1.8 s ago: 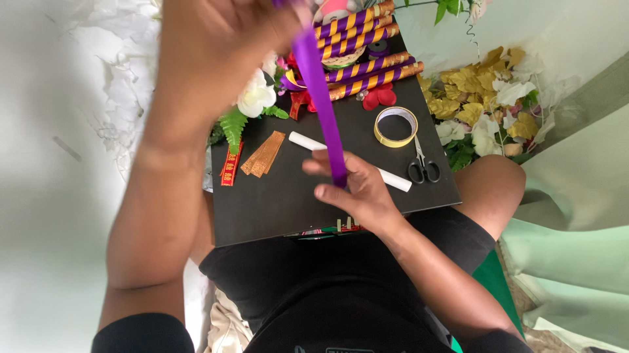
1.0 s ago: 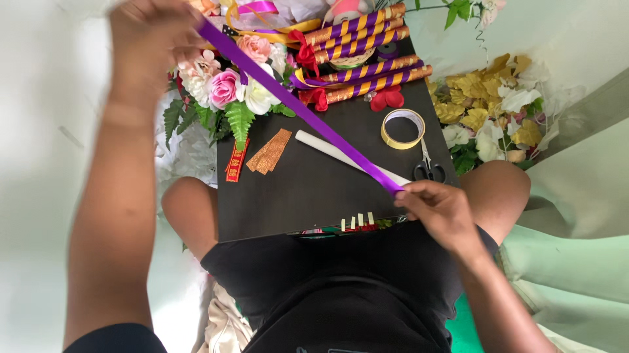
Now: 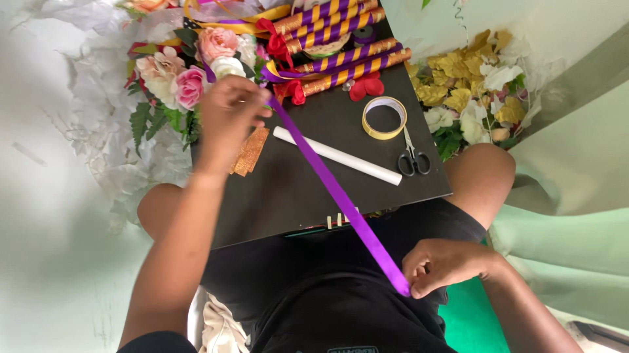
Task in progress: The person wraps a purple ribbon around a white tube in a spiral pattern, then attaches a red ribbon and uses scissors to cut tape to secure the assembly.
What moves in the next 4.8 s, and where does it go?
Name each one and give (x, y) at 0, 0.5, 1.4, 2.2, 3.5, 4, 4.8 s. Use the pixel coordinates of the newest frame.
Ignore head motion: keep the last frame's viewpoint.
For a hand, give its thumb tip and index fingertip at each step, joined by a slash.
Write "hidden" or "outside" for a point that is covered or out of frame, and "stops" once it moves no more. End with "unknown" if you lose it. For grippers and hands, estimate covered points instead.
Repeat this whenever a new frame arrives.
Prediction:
purple satin ribbon: (336, 191) (285, 212) (309, 218) (329, 215) (324, 220) (367, 191) (442, 204)
white tube: (337, 156) (337, 156) (337, 156) (337, 156) (337, 156) (337, 156) (354, 157)
small piece of yellowish tape: (357, 211) (357, 211) (359, 211) (334, 190) (327, 192) (366, 171) (438, 182)
left hand: (265, 95)/(258, 92) (272, 187)/(266, 167) (310, 207)/(298, 198) (328, 215)/(324, 181) (322, 205)/(308, 165) (295, 152)/(277, 132) (303, 135)/(298, 135)
right hand: (412, 298)/(408, 295) (361, 222)/(362, 217) (361, 219)/(362, 218) (343, 193)/(325, 158) (339, 209)/(329, 191) (363, 205)/(360, 201) (453, 210)/(444, 207)

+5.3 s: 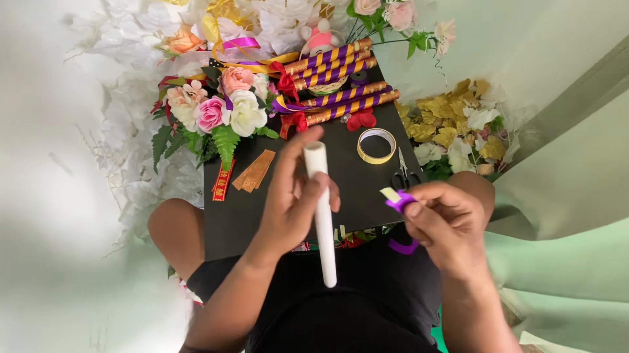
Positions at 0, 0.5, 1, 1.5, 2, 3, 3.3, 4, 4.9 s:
purple satin ribbon: (401, 208) (347, 197) (343, 188) (336, 189) (332, 190) (330, 193) (330, 196) (329, 191) (323, 189)
white tube: (323, 216) (333, 247) (330, 245) (327, 247) (326, 248) (325, 250) (326, 251) (325, 246) (321, 244)
small piece of yellowish tape: (390, 194) (334, 189) (331, 186) (326, 182) (325, 189) (325, 193) (326, 194) (325, 187) (314, 181)
left hand: (320, 177)/(319, 132) (337, 212)/(336, 168) (336, 195)/(338, 164) (329, 188)/(332, 164) (324, 186)/(330, 168) (320, 183)/(328, 174) (320, 184)/(328, 175) (340, 211)/(318, 165) (328, 208)/(309, 174)
right hand: (406, 211)/(406, 196) (348, 197)/(349, 200) (341, 190)/(345, 200) (333, 193)/(340, 196) (332, 192)/(338, 194) (328, 196)/(334, 198) (334, 194)/(340, 198) (333, 189)/(337, 199) (335, 189)/(332, 191)

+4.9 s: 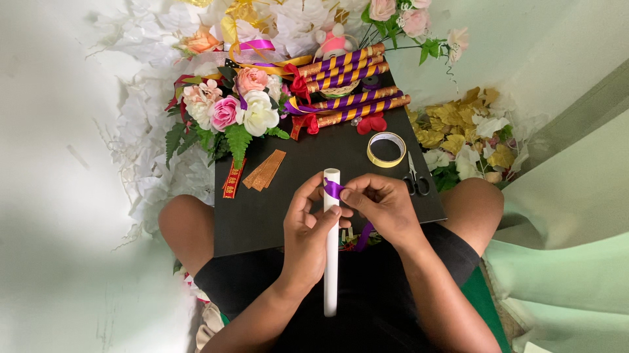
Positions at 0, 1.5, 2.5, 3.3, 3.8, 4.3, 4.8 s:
purple satin ribbon: (334, 189) (329, 194) stops
left hand: (339, 209)/(321, 174) (335, 210)/(328, 188) (319, 205)/(323, 187) (330, 210)/(322, 186) (324, 208)/(322, 189) (333, 212)/(323, 187) (328, 213)/(324, 192)
right hand: (345, 190)/(343, 192) (332, 195)/(339, 197) (327, 199)/(332, 196) (329, 202)/(332, 194) (329, 204)/(330, 199) (331, 202)/(335, 207) (334, 202)/(334, 205)

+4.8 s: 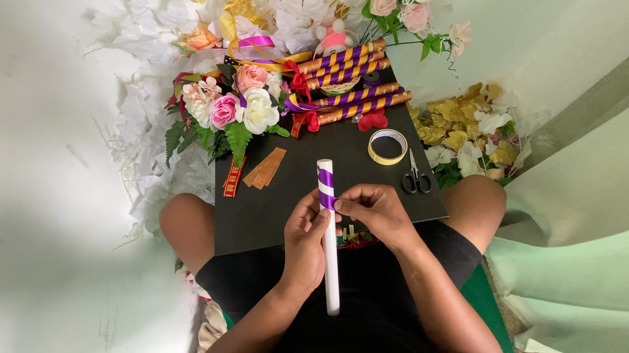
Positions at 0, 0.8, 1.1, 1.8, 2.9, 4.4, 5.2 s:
purple satin ribbon: (326, 193) (326, 192) (325, 193) (327, 197) (326, 199) (319, 196) (313, 201)
small piece of yellowish tape: hidden hidden hidden hidden (329, 164) (316, 165) (308, 172)
left hand: (328, 211)/(324, 190) (328, 211)/(327, 194) (336, 219)/(330, 194) (332, 218)/(326, 196) (327, 222)/(324, 196) (320, 224)/(321, 203) (310, 219)/(318, 211)
right hand: (334, 200)/(334, 203) (329, 205)/(335, 209) (327, 205)/(336, 212) (335, 209)/(334, 214) (332, 210)/(334, 216) (323, 213)/(326, 216) (324, 221)/(326, 224)

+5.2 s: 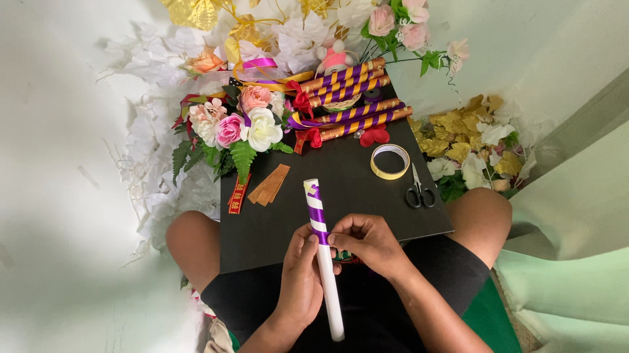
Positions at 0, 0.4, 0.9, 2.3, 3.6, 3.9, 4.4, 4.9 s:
purple satin ribbon: (317, 218) (318, 218) (322, 212) (325, 191) (331, 190) (324, 197) (324, 197) (330, 193)
white tube: (324, 260) (325, 260) (328, 253) (325, 221) (332, 217) (326, 219) (326, 219) (331, 216)
small piece of yellowish tape: (313, 189) (312, 190) (311, 183) hidden hidden hidden hidden (334, 140)
left hand: (315, 236)/(323, 227) (325, 242)/(324, 225) (325, 244)/(330, 225) (333, 229)/(329, 207) (342, 234)/(332, 198) (321, 222)/(331, 210) (321, 223)/(328, 210) (332, 227)/(331, 204)
right hand: (328, 237)/(331, 241) (330, 238)/(331, 240) (330, 234)/(333, 239) (333, 215)/(336, 219) (336, 215)/(344, 222) (331, 222)/(341, 231) (334, 221)/(339, 227) (338, 218)/(340, 224)

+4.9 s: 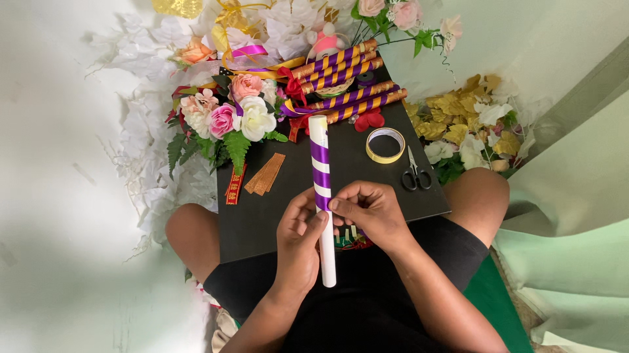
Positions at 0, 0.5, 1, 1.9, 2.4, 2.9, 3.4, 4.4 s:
purple satin ribbon: (321, 178) (320, 182) (325, 175) (322, 167) (320, 165) stops
white tube: (323, 201) (321, 202) (325, 197) (323, 192) (321, 190) (320, 188) (324, 183) (321, 180)
small piece of yellowish tape: (323, 125) (320, 128) (324, 129) (315, 120) hidden hidden hidden (321, 101)

